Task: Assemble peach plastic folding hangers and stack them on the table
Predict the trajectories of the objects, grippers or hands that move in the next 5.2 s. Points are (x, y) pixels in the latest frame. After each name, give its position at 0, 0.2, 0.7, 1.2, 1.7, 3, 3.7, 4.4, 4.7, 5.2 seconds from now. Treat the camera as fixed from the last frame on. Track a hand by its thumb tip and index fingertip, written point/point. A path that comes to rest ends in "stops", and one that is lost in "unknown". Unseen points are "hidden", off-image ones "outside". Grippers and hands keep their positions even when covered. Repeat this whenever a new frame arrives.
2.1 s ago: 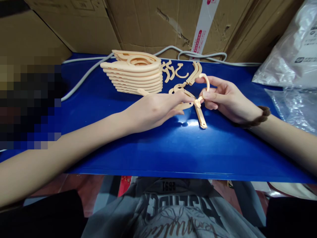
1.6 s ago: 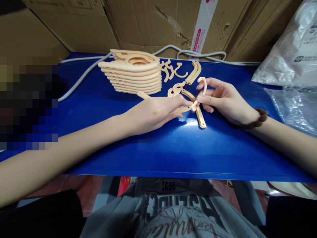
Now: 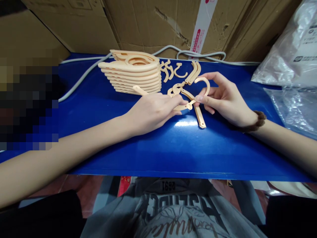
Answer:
peach plastic hanger hook: (208, 86) (207, 86) (209, 88) (210, 89) (207, 73) (189, 76) (189, 77) (187, 72) (192, 77) (189, 84)
peach curved hanger arm: (159, 102) (158, 101) (159, 102) (159, 102) (160, 110) (157, 115) (157, 116) (154, 115) (155, 117) (153, 118)
peach curved hanger arm: (197, 108) (197, 108) (197, 108) (197, 108) (197, 108) (200, 120) (200, 120) (194, 108) (194, 109) (196, 112)
left hand: (183, 112)/(183, 105) (183, 111)/(182, 104) (184, 112)/(175, 111) (184, 112)/(176, 110) (181, 110)/(184, 105) (188, 104)/(183, 100) (185, 102)/(182, 100) (183, 97)/(182, 95) (184, 101)/(184, 98) (182, 105)/(179, 105)
right hand: (196, 97)/(199, 82) (195, 98)/(196, 82) (195, 100)/(194, 82) (193, 100)/(195, 88) (188, 110)/(196, 69) (194, 109)/(189, 114) (193, 125)/(193, 124) (190, 110)/(187, 108) (191, 110)/(187, 109) (190, 113)/(187, 112)

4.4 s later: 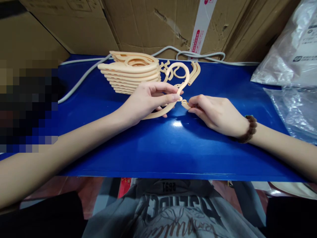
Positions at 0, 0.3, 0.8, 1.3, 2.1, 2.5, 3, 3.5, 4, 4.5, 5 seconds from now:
peach plastic hanger hook: (187, 73) (191, 78) (189, 84) (191, 82) (191, 87) (192, 88) (192, 89) (192, 90) (191, 89) (191, 85) (190, 87)
peach curved hanger arm: (194, 109) (193, 109) (196, 113) (202, 114) (202, 114) (202, 114) (202, 115) (203, 115) stops
left hand: (183, 98)/(182, 96) (183, 101)/(184, 99) (182, 106)/(179, 106) (182, 108)/(181, 106) (181, 108)/(185, 105) (183, 110)/(184, 107) (182, 111)/(182, 111) (183, 111)/(183, 112) (182, 110)/(182, 111) stops
right hand: (190, 110)/(187, 109) (190, 111)/(186, 109) (190, 114)/(187, 113) (187, 117)/(187, 113) (187, 119)/(190, 115) (187, 117)/(190, 114) (187, 120)/(191, 116) (187, 120)/(189, 116) (186, 120)/(187, 116) (186, 116)/(185, 115) (186, 115)/(192, 120)

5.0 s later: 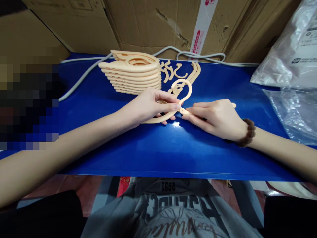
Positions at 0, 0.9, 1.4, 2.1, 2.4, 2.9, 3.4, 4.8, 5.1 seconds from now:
peach plastic hanger hook: (190, 87) (191, 91) (193, 90) (190, 92) (190, 92) (184, 91) stops
peach curved hanger arm: (154, 120) (155, 124) (171, 116) (150, 112) (150, 112) (153, 112) (157, 111) (184, 122) (184, 122)
peach curved hanger arm: (203, 117) (203, 119) (203, 119) (202, 101) (199, 98) (192, 96) (190, 95) (188, 85) (187, 86)
left hand: (183, 108)/(183, 109) (181, 110)/(185, 110) (183, 115)/(180, 116) (178, 113)/(172, 111) (180, 114)/(172, 112) (180, 115)/(174, 111) (182, 117)/(174, 115) (183, 123)/(191, 113) (184, 123)/(191, 114)
right hand: (185, 115)/(192, 120) (186, 118)/(188, 120) (186, 119)/(189, 120) (192, 108)/(190, 109) (190, 106)/(189, 104) (187, 111)/(183, 105) (187, 114)/(183, 107) (192, 103)/(194, 104) (193, 104)/(192, 104)

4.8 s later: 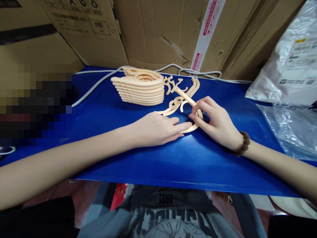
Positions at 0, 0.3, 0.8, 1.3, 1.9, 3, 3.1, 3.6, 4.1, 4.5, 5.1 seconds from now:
peach plastic hanger hook: (184, 103) (183, 104) (184, 107) (192, 109) (194, 108) (197, 102) (197, 102) (195, 107) (196, 107) (194, 109) (194, 107)
peach curved hanger arm: (183, 132) (183, 132) (183, 131) (190, 125) (193, 123) (196, 116) (196, 117) (193, 117) (192, 116) (188, 116) (191, 119)
peach curved hanger arm: (188, 99) (186, 99) (186, 102) (190, 106) (193, 105) (197, 97) (196, 98) (194, 102) (194, 105) (191, 105) (192, 103)
peach notched hanger end pieces: (172, 106) (172, 106) (172, 106) (172, 106) (172, 106) (172, 107) (171, 106) (170, 108) (171, 109) (169, 111) (171, 116)
left hand: (182, 133)/(190, 124) (183, 133)/(190, 125) (181, 133)/(188, 123) (181, 131)/(189, 120) (182, 123)/(183, 118) (176, 122)/(172, 114) (176, 121)/(170, 115) (178, 119)/(171, 116) (179, 117)/(171, 116) (177, 115)/(177, 107) (174, 118)/(172, 113)
right hand: (190, 115)/(193, 116) (192, 115)/(191, 116) (196, 117)/(190, 116) (204, 113)/(195, 110) (200, 106)/(194, 110) (203, 103)/(199, 100) (203, 104)/(200, 100) (203, 108)/(199, 101) (198, 107)/(195, 106) (191, 120)/(189, 116) (188, 121)/(189, 120)

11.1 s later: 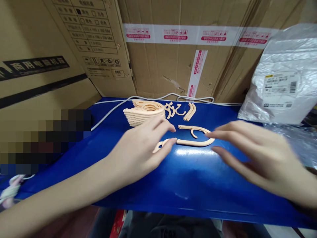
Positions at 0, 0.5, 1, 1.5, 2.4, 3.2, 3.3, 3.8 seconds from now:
peach plastic hanger hook: (193, 131) (192, 130) (194, 130) (197, 128) (196, 126) (197, 126) (197, 125) (195, 127)
peach curved hanger arm: (195, 128) (194, 128) (197, 127) (200, 124) (199, 122) (200, 121) (200, 121) (198, 122)
peach notched hanger end pieces: (161, 144) (169, 141) (170, 139) (171, 136) (175, 137) (175, 143) stops
left hand: (174, 138)/(172, 134) (172, 142)/(167, 139) (175, 139)/(170, 141) (177, 134)/(175, 138) (177, 137)/(171, 142) (180, 151)/(171, 147) stops
right hand: (209, 150)/(204, 141) (185, 146)/(190, 147) (188, 147)/(187, 147) (189, 148)/(192, 149) (188, 147)/(190, 146) (189, 146)/(189, 145) (189, 147)/(189, 146) (188, 150)/(188, 147)

